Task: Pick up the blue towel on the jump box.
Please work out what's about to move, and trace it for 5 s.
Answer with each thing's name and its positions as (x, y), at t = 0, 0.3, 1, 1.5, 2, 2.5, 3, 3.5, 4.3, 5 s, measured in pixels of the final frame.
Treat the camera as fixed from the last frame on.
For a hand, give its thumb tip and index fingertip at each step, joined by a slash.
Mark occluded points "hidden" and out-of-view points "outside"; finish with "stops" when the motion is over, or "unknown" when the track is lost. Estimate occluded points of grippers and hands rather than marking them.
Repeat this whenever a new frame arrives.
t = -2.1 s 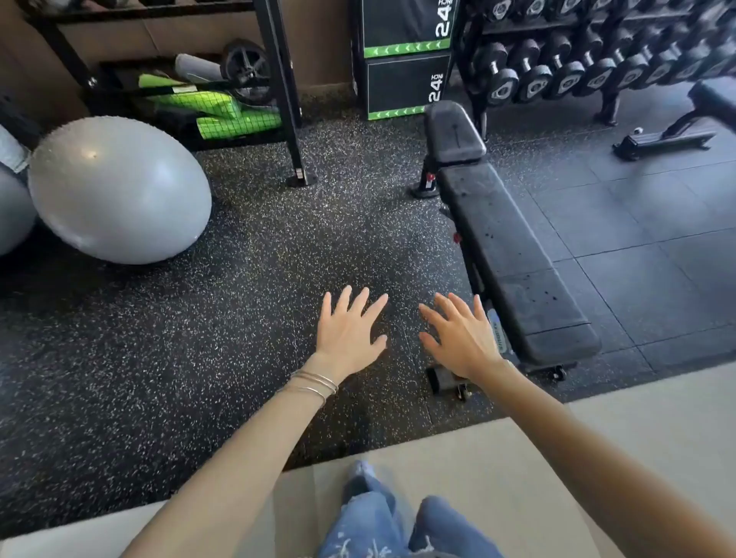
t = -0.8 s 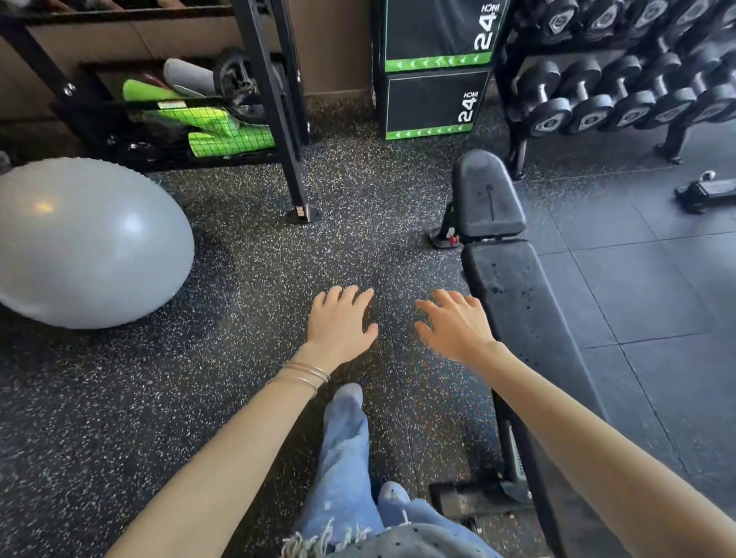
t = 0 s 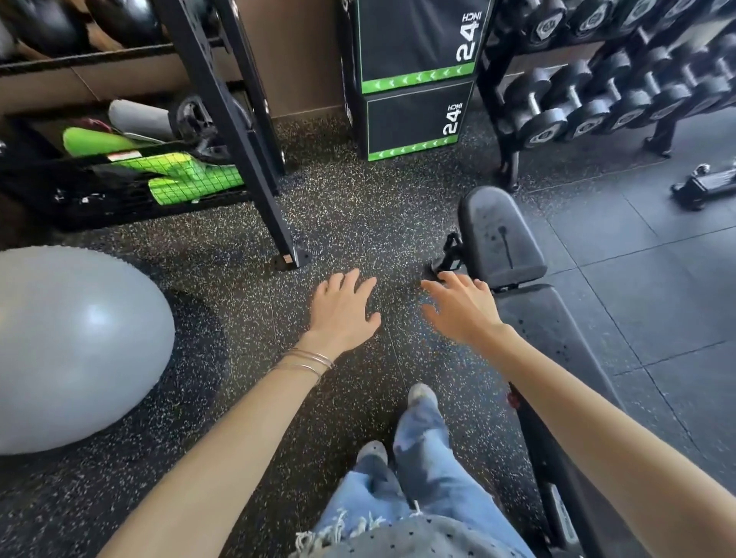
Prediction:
left hand: (379, 306)/(373, 270) (398, 245)/(392, 214) (427, 137)/(421, 115) (401, 70)/(399, 52) (402, 43)/(402, 28) outside outside outside outside outside
right hand: (423, 303)/(423, 276) (438, 240)/(435, 219) (456, 137)/(453, 123) (425, 75)/(425, 63) (422, 52)/(423, 42) (442, 6)/outside outside outside outside outside

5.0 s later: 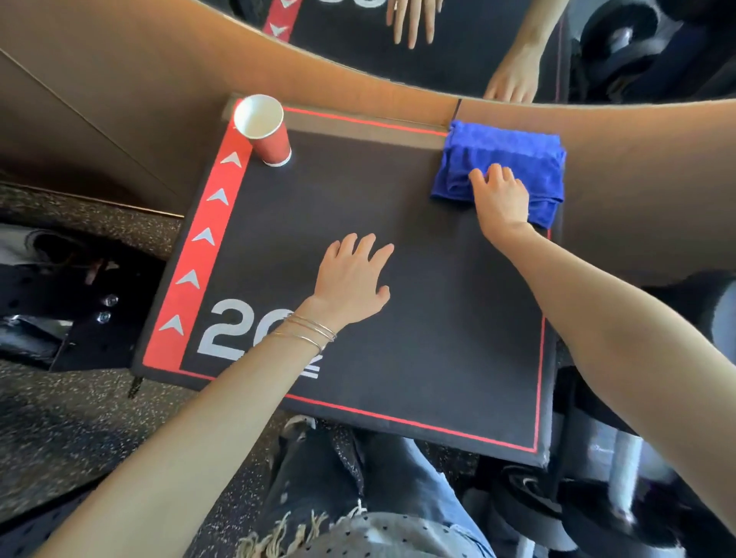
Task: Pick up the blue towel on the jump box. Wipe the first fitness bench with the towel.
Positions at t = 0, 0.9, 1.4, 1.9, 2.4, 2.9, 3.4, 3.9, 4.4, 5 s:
blue towel: (500, 168) (425, 329) (391, 364) (388, 381) (364, 425) outside outside outside outside outside
left hand: (385, 280)/(387, 237) (310, 340)/(335, 306) (296, 352)/(331, 318) (292, 354)/(326, 320) (279, 361)/(322, 347) (252, 546)/outside outside outside outside outside
right hand: (500, 207)/(486, 180) (401, 375)/(396, 350) (358, 351)/(408, 324) (345, 377)/(377, 343) (349, 427)/(361, 403) outside outside outside outside outside

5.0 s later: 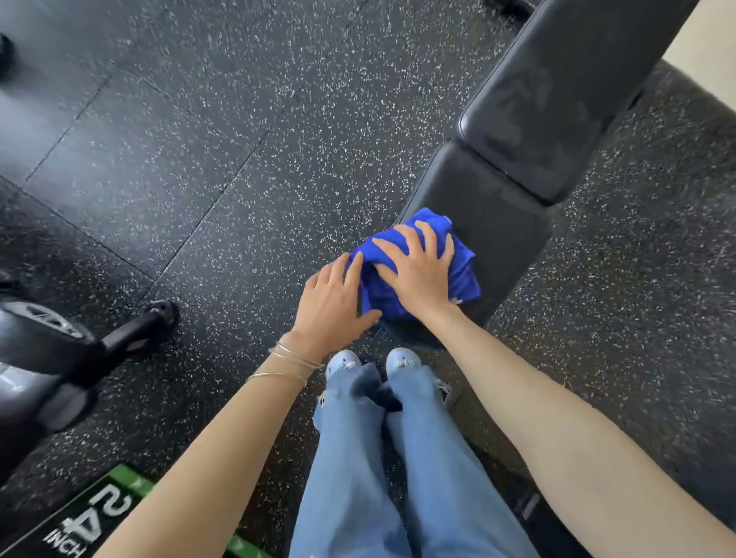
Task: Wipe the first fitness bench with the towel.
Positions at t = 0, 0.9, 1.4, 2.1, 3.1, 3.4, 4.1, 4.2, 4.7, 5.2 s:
blue towel: (414, 265) (449, 244) (468, 271) (462, 166) (459, 313) (509, 259) (426, 247) (441, 214) (490, 273) (522, 234)
left hand: (376, 312)/(356, 253) (386, 321)/(376, 254) (389, 314)/(393, 241) (384, 337)/(378, 258) (391, 314)/(394, 240) (390, 313)/(393, 240) (349, 321)/(351, 249) (359, 316)/(359, 247) (432, 269)/(412, 211) (457, 228)/(430, 183)
right hand: (378, 263)/(380, 248) (419, 228)/(432, 215) (452, 257)/(466, 246) (442, 146)/(450, 136) (451, 301)/(466, 295) (520, 243)/(531, 235) (394, 233)/(407, 222) (411, 196)/(424, 185) (488, 257)/(500, 249) (518, 222)/(527, 211)

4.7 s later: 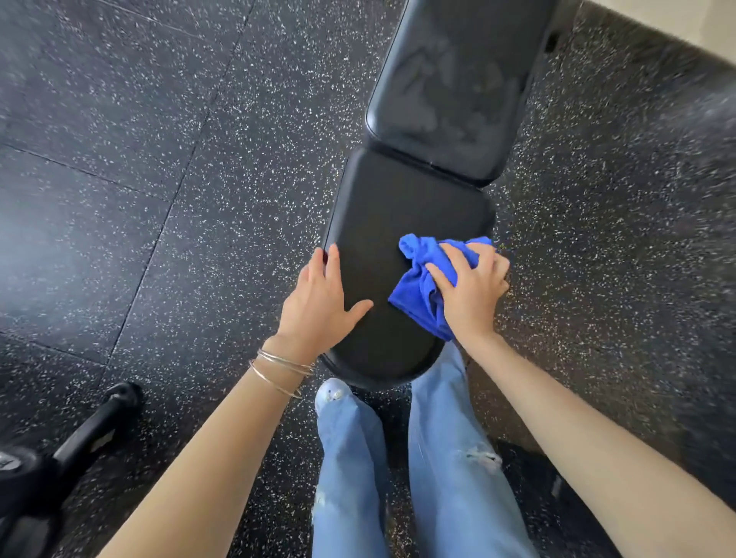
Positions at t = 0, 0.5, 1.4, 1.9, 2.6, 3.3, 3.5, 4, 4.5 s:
blue towel: (439, 280) (464, 226) (425, 114) (463, 138) (439, 69) (478, 54) (485, 122) (519, 83) (511, 106)
left hand: (370, 298)/(331, 238) (388, 242)/(345, 200) (405, 173)/(361, 137) (405, 177)/(367, 141) (403, 151)/(357, 137) (410, 129)/(360, 103) (409, 122)/(361, 93) (414, 123)/(366, 95) (411, 117)/(364, 89)
right hand: (432, 263)/(444, 249) (456, 214)/(463, 198) (394, 128)/(391, 114) (443, 135)/(445, 126) (415, 71)/(414, 53) (457, 53)/(457, 37) (474, 126)/(473, 109) (513, 82)/(507, 60) (517, 93)/(490, 114)

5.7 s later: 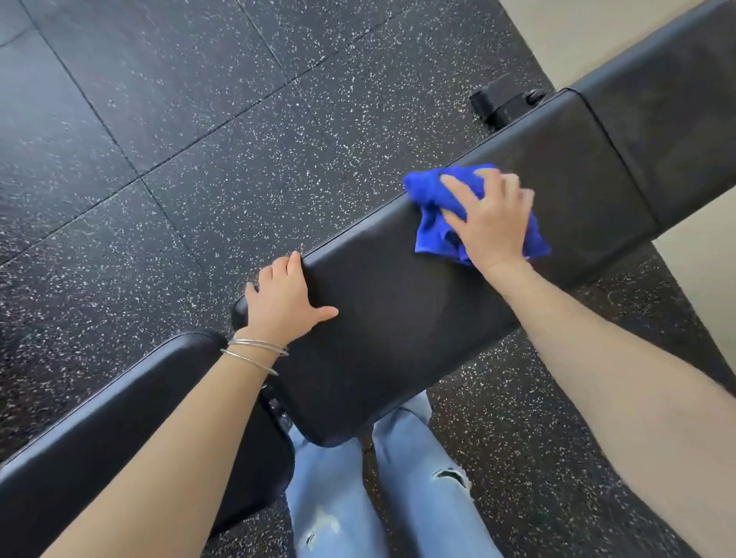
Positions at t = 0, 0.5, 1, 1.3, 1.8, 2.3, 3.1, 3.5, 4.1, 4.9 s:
blue towel: (471, 215) (415, 219) (427, 285) (522, 218) (500, 284) (519, 287) (607, 249) (545, 186) (493, 172) (606, 143)
left hand: (338, 307)/(292, 248) (336, 305)/(294, 247) (347, 268)/(317, 231) (367, 266)/(342, 217) (394, 258)/(369, 202) (471, 222)/(445, 161) (475, 219)/(454, 160) (476, 215)/(448, 153) (455, 210)/(414, 172) (523, 170)/(491, 122)
right hand: (448, 197)/(448, 171) (392, 215)/(393, 195) (406, 290)/(397, 264) (515, 209)/(535, 186) (508, 275)/(493, 256) (516, 290)/(511, 256) (607, 229)/(571, 230) (513, 194)/(522, 158) (458, 178)/(468, 158) (584, 131)/(589, 110)

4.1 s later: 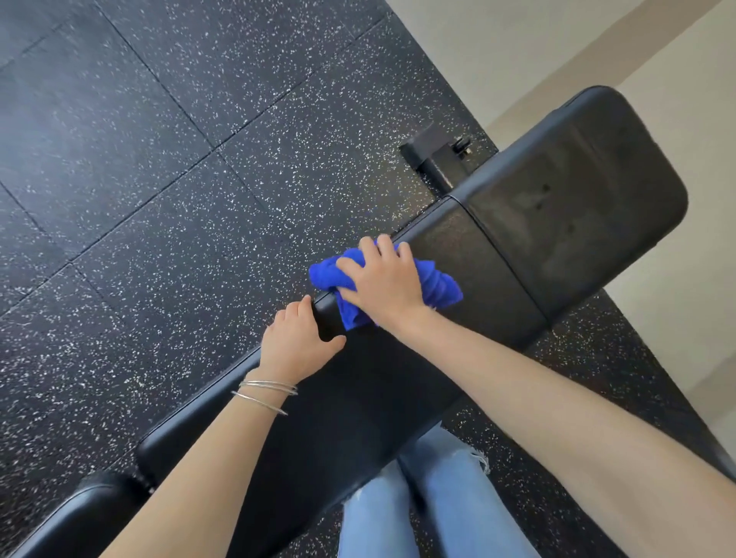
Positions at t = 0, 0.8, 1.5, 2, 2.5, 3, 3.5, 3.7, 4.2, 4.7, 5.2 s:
blue towel: (383, 285) (489, 250) (555, 194) (610, 104) (602, 127) (651, 196) (547, 292) (517, 320) (576, 259) (536, 316) (631, 184)
left hand: (345, 333)/(306, 290) (408, 287)/(377, 235) (483, 228)/(441, 183) (508, 208)/(463, 168) (512, 211)/(462, 168) (496, 232)/(460, 178) (467, 276)/(437, 211) (456, 288)/(428, 220) (449, 296)/(423, 231) (445, 266)/(409, 215) (460, 268)/(418, 225)
right hand: (349, 294)/(358, 273) (468, 239)/(470, 217) (525, 196)/(533, 172) (597, 86)/(604, 67) (578, 117)/(576, 102) (656, 190)/(667, 181) (518, 295)/(541, 273) (489, 331)/(493, 306) (577, 255)/(598, 239) (542, 312)/(536, 294) (643, 168)/(655, 142)

